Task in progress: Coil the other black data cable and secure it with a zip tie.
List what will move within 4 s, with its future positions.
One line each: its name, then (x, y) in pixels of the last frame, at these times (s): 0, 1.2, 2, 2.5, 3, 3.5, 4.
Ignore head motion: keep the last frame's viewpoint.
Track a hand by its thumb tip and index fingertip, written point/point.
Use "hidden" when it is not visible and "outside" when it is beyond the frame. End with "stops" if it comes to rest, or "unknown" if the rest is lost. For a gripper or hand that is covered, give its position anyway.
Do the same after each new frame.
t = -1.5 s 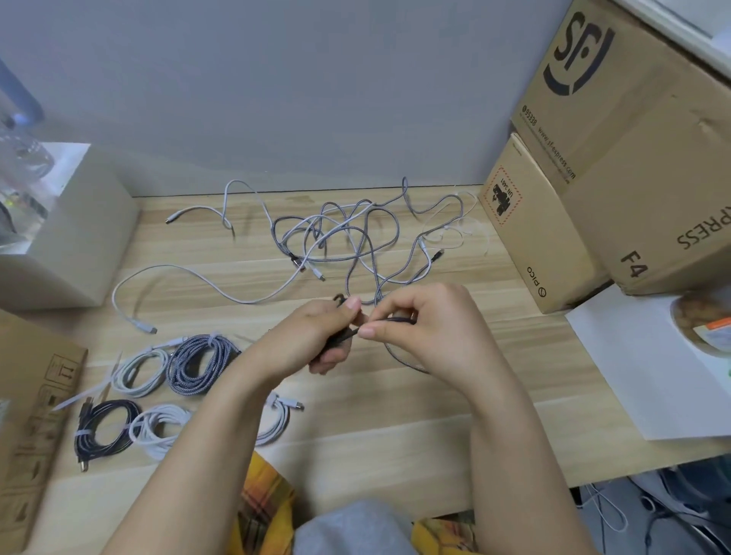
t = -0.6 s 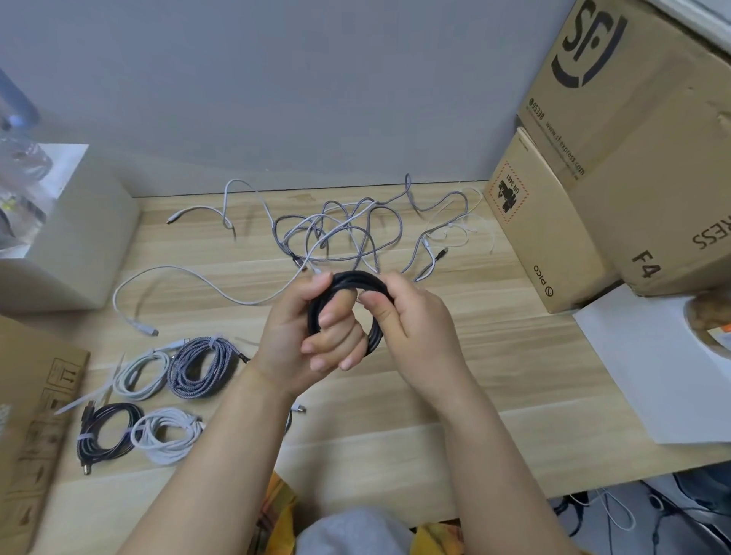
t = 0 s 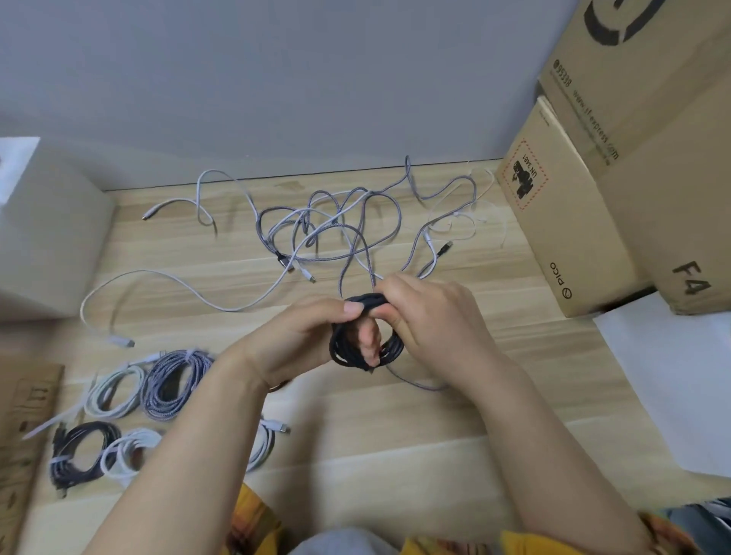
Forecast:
black data cable: (367, 331) (371, 286) (322, 314) (337, 330) (324, 329) (313, 320) (319, 334)
white zip tie: hidden hidden (385, 377) (336, 425) (388, 395) (420, 420) (377, 420)
left hand: (368, 307)/(371, 344) (359, 261)/(357, 291) (344, 311)/(329, 333) (357, 341)/(324, 350) (347, 340)/(321, 339) (336, 329)/(313, 334) (339, 353)/(333, 360)
right hand: (374, 296)/(386, 299) (514, 237)/(511, 238) (355, 355)/(372, 365) (364, 373)/(373, 376) (363, 370)/(386, 381) (337, 367)/(367, 386) (329, 357)/(326, 369)

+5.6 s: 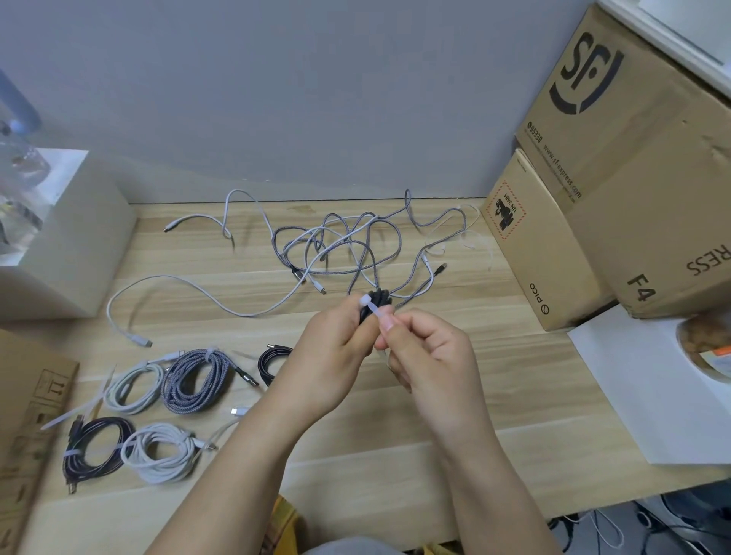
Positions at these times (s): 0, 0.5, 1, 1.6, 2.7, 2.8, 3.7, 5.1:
black data cable: (378, 302) (375, 310) (369, 309) (372, 328) (360, 311) (362, 313) (380, 313) (380, 304)
white zip tie: (373, 307) (381, 316) (383, 317) hidden (376, 331) (378, 333) (371, 319) (433, 294)
left hand: (388, 308)/(367, 339) (391, 323)/(369, 341) (403, 316)/(384, 335) (402, 337)/(404, 350) (390, 321)/(365, 336) (392, 322)/(364, 337) (407, 323)/(389, 344) (399, 300)/(388, 328)
right hand: (384, 318)/(381, 347) (387, 321)/(393, 356) (387, 317)/(397, 310) (396, 303)/(389, 314) (374, 347)/(368, 359) (368, 348)/(361, 358) (384, 328)/(417, 353) (500, 278)/(444, 290)

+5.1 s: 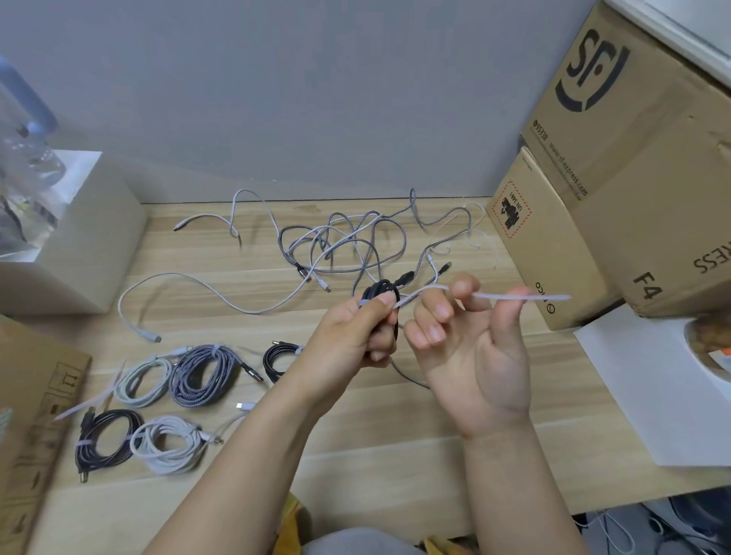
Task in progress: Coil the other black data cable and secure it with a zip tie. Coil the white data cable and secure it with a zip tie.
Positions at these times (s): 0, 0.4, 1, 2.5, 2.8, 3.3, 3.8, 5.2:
black data cable: (380, 299) (387, 308) (390, 319) (390, 356) (388, 385) (354, 420) (345, 424) (345, 424)
white zip tie: (432, 288) (413, 328) (399, 326) hidden hidden (370, 398) (358, 403) (359, 402)
white data cable: (314, 231) (314, 231) (314, 231) (314, 231) (314, 231) (314, 231) (314, 231) (335, 218)
gray braided cable: (368, 244) (368, 244) (368, 244) (368, 244) (368, 244) (368, 244) (368, 244) (366, 217)
left hand: (399, 296)/(388, 323) (409, 313)/(395, 354) (380, 342)/(383, 339) (387, 379)/(388, 378) (406, 403)/(396, 418) (347, 402)/(349, 359) (346, 403)/(333, 388) (351, 306)/(364, 302)
right hand: (498, 272)/(442, 284) (512, 275)/(498, 331) (422, 320)/(441, 328) (368, 343)/(357, 352) (371, 347)/(368, 318) (359, 406)/(354, 386) (349, 418)/(354, 397) (393, 297)/(396, 290)

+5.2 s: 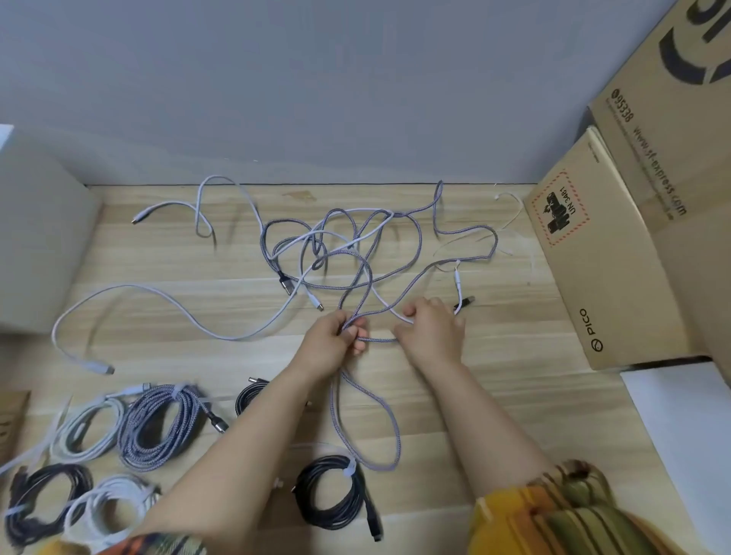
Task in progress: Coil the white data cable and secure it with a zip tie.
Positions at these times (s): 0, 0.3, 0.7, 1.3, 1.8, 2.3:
white data cable: (326, 235) (325, 224) (340, 237) (353, 253) (352, 313) (365, 281)
gray braided cable: (361, 275) (360, 276) (368, 283) (368, 281) (365, 239) (369, 249)
left hand: (347, 331)/(363, 330) (369, 340)/(372, 334) (376, 328)/(359, 344) (354, 321)/(332, 301) (338, 249)/(343, 252) (376, 282)/(388, 268)
right hand: (399, 320)/(404, 309) (401, 297)/(399, 297) (403, 305)/(402, 309) (412, 322)/(412, 314) (404, 371)/(417, 364) (356, 295)/(358, 294)

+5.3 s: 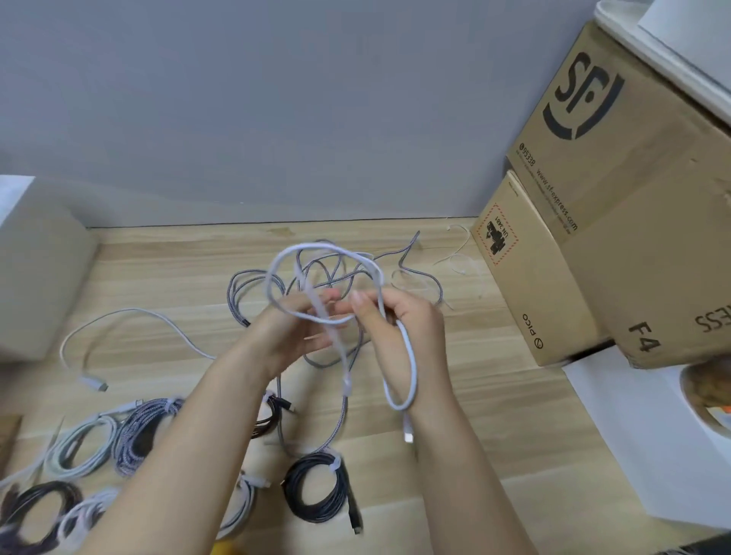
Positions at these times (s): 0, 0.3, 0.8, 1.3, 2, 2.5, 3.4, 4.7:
white data cable: (354, 261) (388, 313) (383, 355) (391, 375) (341, 357) (370, 347) (337, 345) (345, 321)
left hand: (331, 300)/(346, 297) (359, 371)/(376, 350) (370, 428)/(380, 395) (396, 410)/(392, 466) (364, 304)/(373, 259) (359, 340)/(365, 402) (330, 268)/(320, 224) (364, 295)/(356, 255)
right hand: (346, 287)/(344, 310) (412, 344)/(434, 303) (391, 366)/(411, 311) (400, 345)/(380, 357) (323, 391)/(320, 397) (378, 322)/(390, 327) (347, 368)/(383, 413) (332, 376)/(337, 395)

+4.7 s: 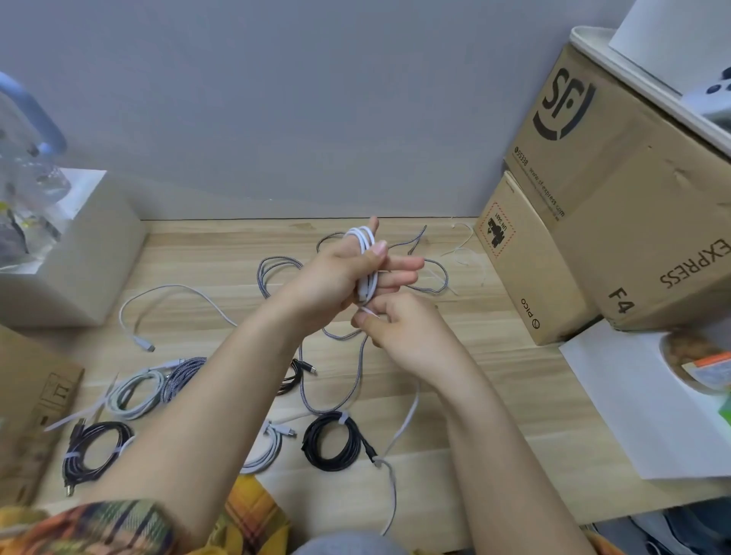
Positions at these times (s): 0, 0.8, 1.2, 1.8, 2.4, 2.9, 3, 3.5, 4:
white data cable: (365, 269) (377, 284) (382, 265) (359, 277) (355, 284) (348, 278) (351, 280) (375, 337) (390, 335)
left hand: (382, 244)/(374, 222) (392, 274)/(413, 293) (391, 237)/(410, 219) (378, 290)/(393, 310) (366, 268)/(391, 287) (346, 246)/(366, 234) (356, 254)/(364, 237) (397, 282)/(394, 366) (417, 284)/(389, 330)
right hand: (355, 312)/(358, 330) (402, 258)/(395, 257) (377, 295)/(389, 327) (368, 332)/(393, 353) (393, 283)/(376, 285) (363, 328)/(378, 358) (360, 337)/(376, 357) (361, 326)/(416, 312) (405, 279)/(390, 314)

